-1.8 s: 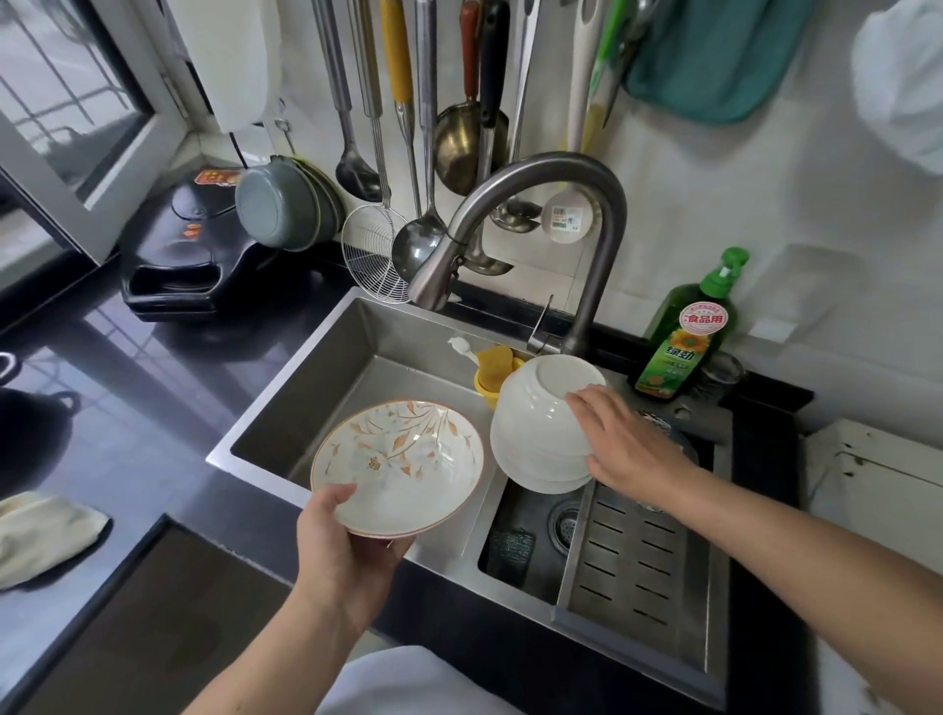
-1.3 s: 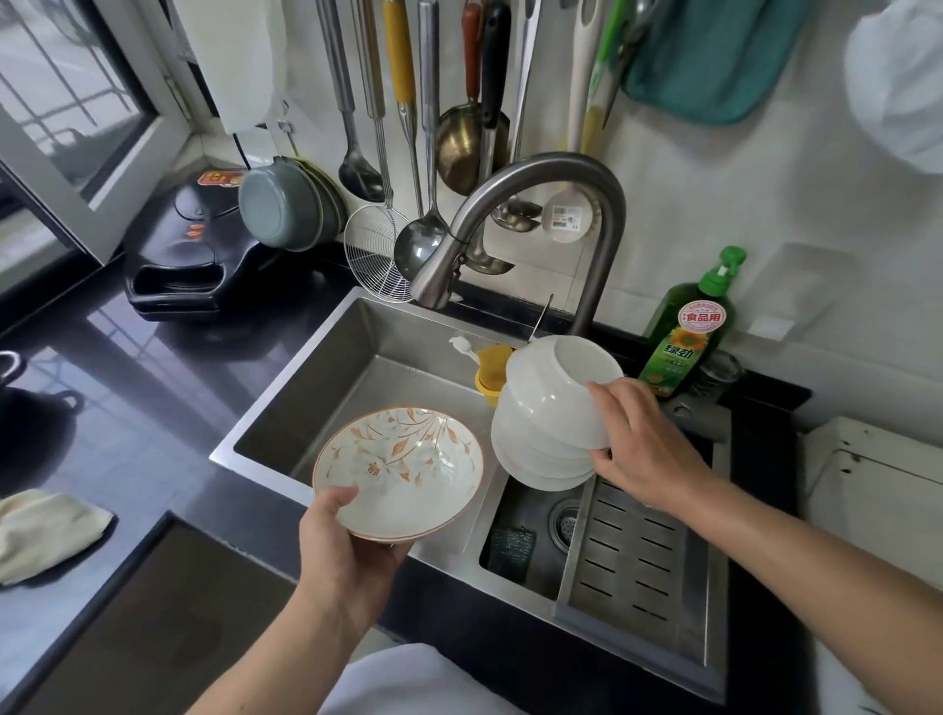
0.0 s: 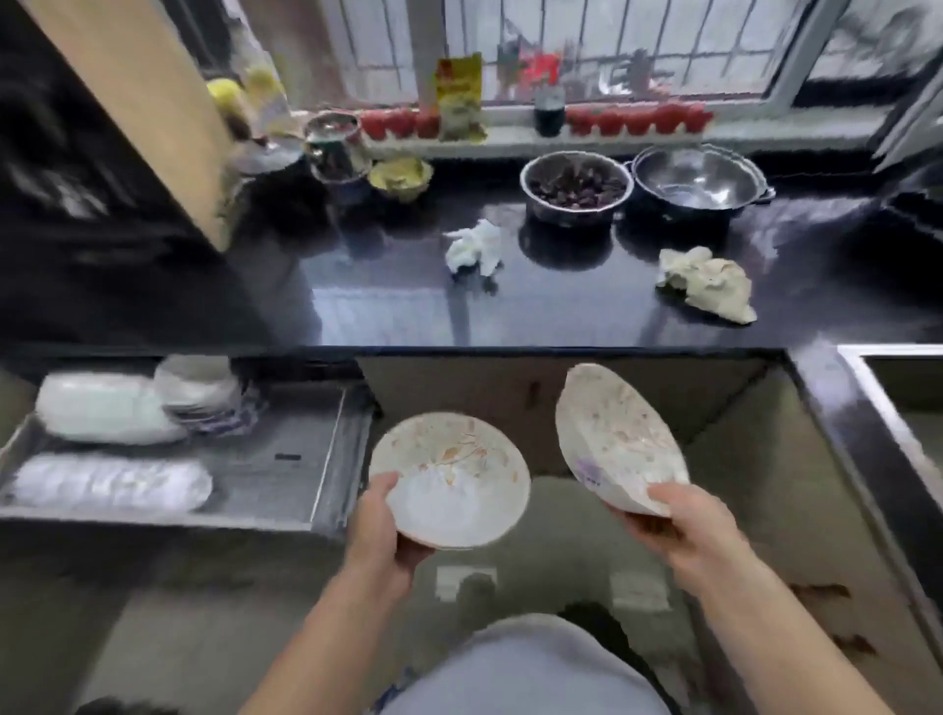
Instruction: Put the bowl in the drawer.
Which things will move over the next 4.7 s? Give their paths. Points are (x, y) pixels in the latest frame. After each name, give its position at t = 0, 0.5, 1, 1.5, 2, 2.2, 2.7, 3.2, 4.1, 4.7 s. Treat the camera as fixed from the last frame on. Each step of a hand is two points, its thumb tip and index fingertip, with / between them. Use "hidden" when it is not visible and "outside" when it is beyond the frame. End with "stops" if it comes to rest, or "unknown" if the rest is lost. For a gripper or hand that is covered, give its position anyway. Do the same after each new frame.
white bowl with orange leaf pattern: (449, 481) outside (44, 345) (185, 358) (172, 336) (172, 336) (172, 336) hidden hidden hidden
white bowl with orange leaf pattern: (619, 441) (310, 433) (293, 415) (290, 437) (294, 441) (263, 430) (267, 414) (288, 403) (296, 399) (170, 355)
left hand: (401, 473)/(419, 466) (68, 503)/(80, 501) (163, 469)/(174, 470) (275, 447)/(279, 443) (263, 433)/(268, 440) (232, 438)/(241, 457) (237, 446)/(253, 443) (268, 434)/(285, 432) (273, 415)/(280, 428) (245, 369)/(250, 377)
right hand: (641, 491)/(632, 472) (352, 467)/(358, 456) (337, 443)/(339, 438) (338, 469)/(331, 459) (341, 466)/(341, 462) (316, 447)/(314, 450) (306, 441)/(304, 443) (317, 471)/(307, 471) (317, 486)/(309, 487) (334, 439)/(320, 437)

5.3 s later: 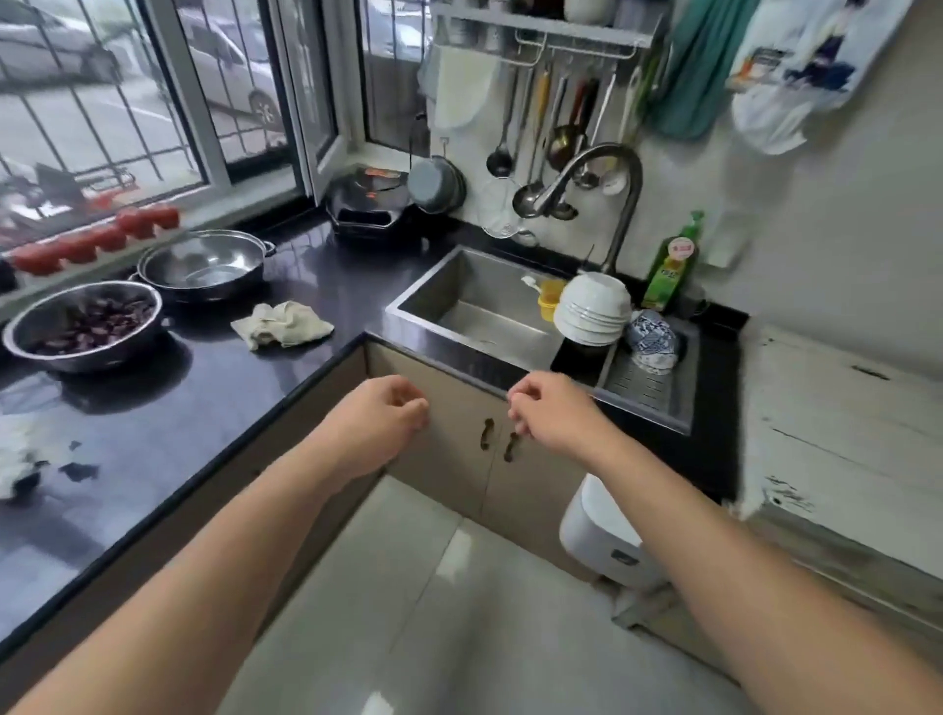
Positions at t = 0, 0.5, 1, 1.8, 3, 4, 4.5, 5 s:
white bowl with orange leaf pattern: (597, 296) (597, 296) (597, 296) (601, 286) (501, 290) (513, 294) (508, 291) (444, 328)
white bowl with orange leaf pattern: hidden hidden hidden hidden (614, 230) (611, 243) (634, 194) (560, 236)
left hand: (435, 401)/(435, 414) (461, 296)/(463, 306) (514, 285)/(517, 294) (527, 291)/(532, 298) (506, 302)/(496, 289) (516, 302)/(496, 288) (512, 300)/(493, 290) (454, 338)/(437, 335)
right hand: (520, 402)/(508, 412) (547, 354)/(541, 353) (643, 337)/(632, 310) (627, 312)/(620, 283) (591, 316)/(596, 287) (619, 321)/(626, 289) (641, 260)/(640, 254) (565, 293)/(559, 288)

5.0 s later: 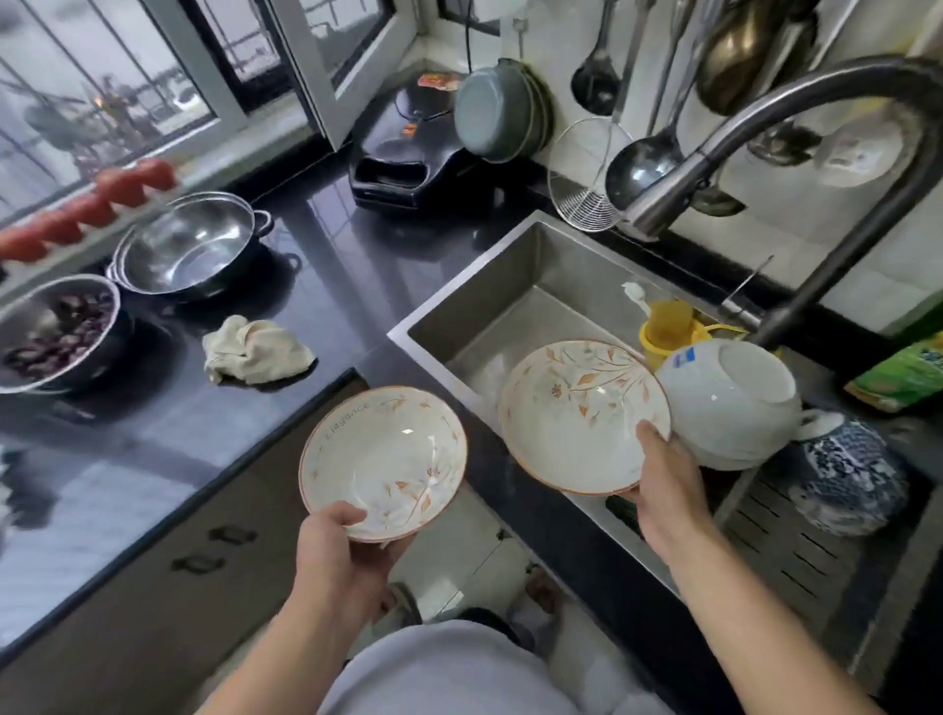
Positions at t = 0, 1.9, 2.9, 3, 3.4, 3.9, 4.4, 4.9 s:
white bowl with orange leaf pattern: (383, 463) outside outside outside outside outside outside outside
white bowl with orange leaf pattern: (584, 416) outside outside outside outside outside hidden hidden
left hand: (366, 524)/(361, 484) outside outside outside outside outside outside outside
right hand: (635, 419)/(629, 395) outside unknown

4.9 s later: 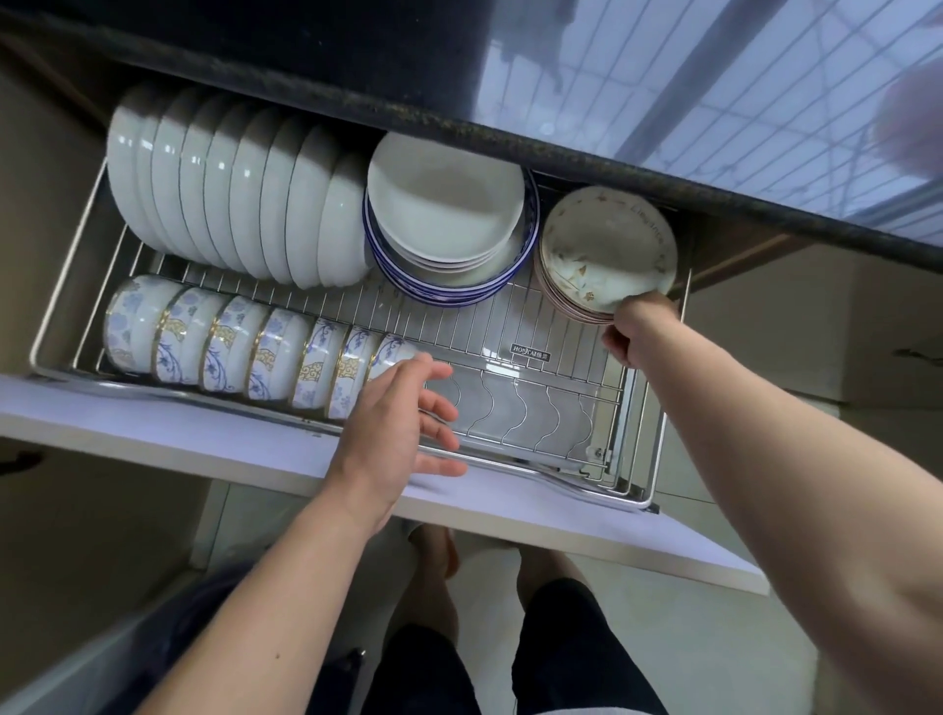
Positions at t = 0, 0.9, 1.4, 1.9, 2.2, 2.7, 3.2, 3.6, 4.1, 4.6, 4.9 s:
right hand: (623, 316)/(616, 307) outside unknown

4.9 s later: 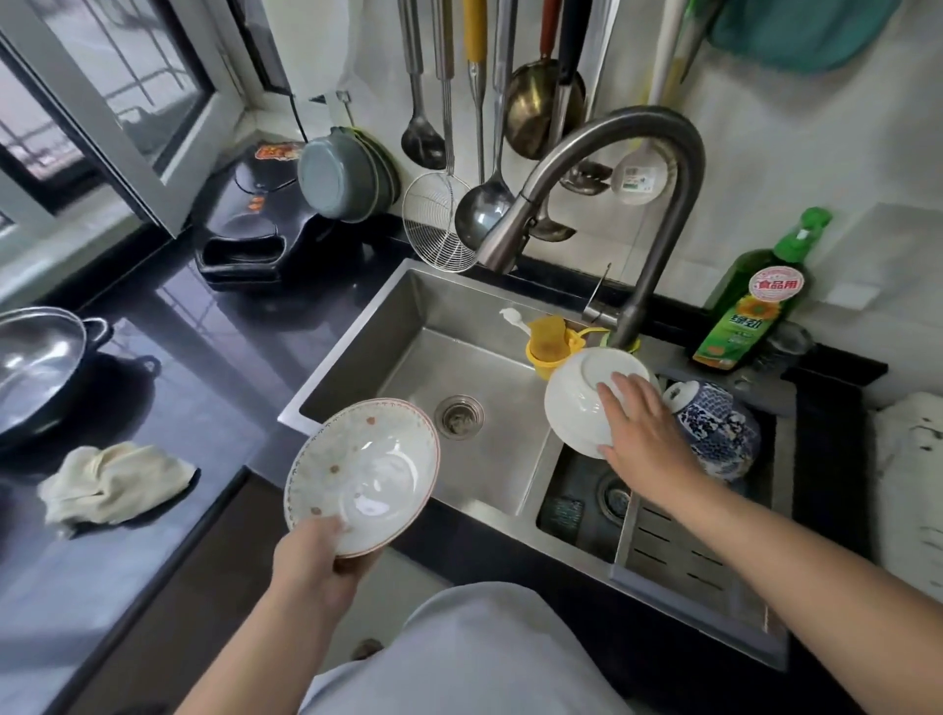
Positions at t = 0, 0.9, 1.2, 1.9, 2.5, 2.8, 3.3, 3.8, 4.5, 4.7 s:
white bowl with orange dots: (362, 478) (391, 486) (393, 478) outside hidden hidden hidden outside outside outside
white bowl with orange dots: (601, 400) (602, 394) (620, 368) (383, 522) outside outside outside outside outside outside
left hand: (352, 527)/(340, 502) (366, 532)/(360, 507) (367, 515)/(362, 499) outside unknown
right hand: (609, 450)/(609, 391) (637, 447)/(623, 393) (635, 437)/(654, 373) (435, 525)/(428, 515) outside outside outside outside outside outside

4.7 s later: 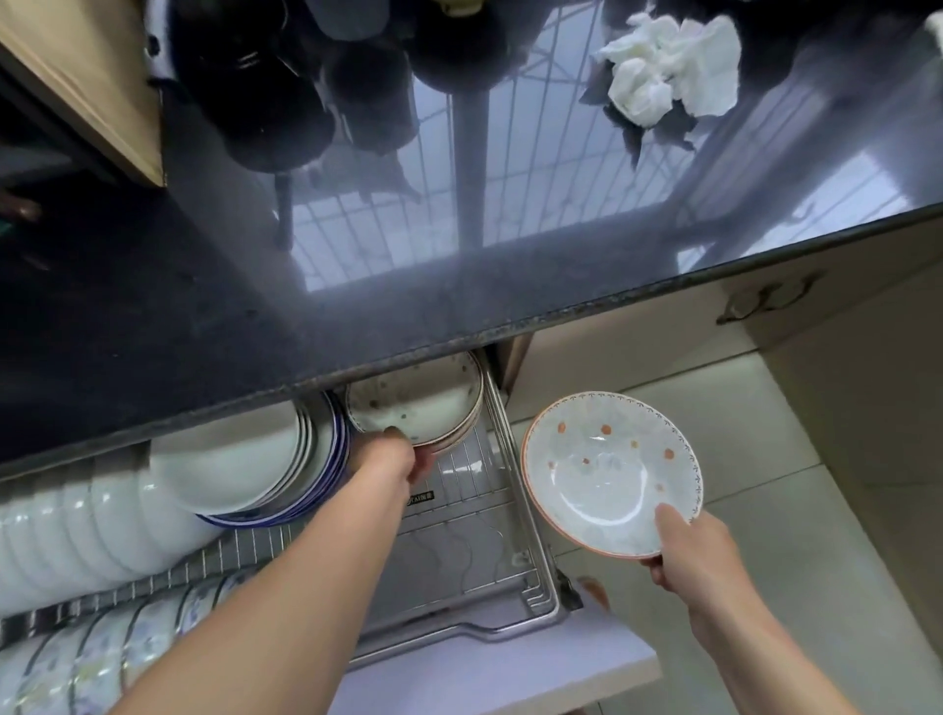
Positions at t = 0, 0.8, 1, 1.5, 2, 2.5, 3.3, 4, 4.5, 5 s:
white bowl with orange dots: (611, 475) (476, 468) (430, 418) (422, 398) (426, 419) (426, 419) hidden hidden hidden hidden
left hand: (390, 438)/(402, 440) (311, 580)/(306, 603) (266, 613)/(271, 618) (254, 604)/(263, 599) (243, 611)/(256, 612) (819, 374)/(783, 408) unknown
right hand: (664, 517)/(643, 520) (548, 491)/(532, 510) (484, 451)/(468, 447) (467, 416)/(457, 419) (470, 422)/(469, 450) outside unknown

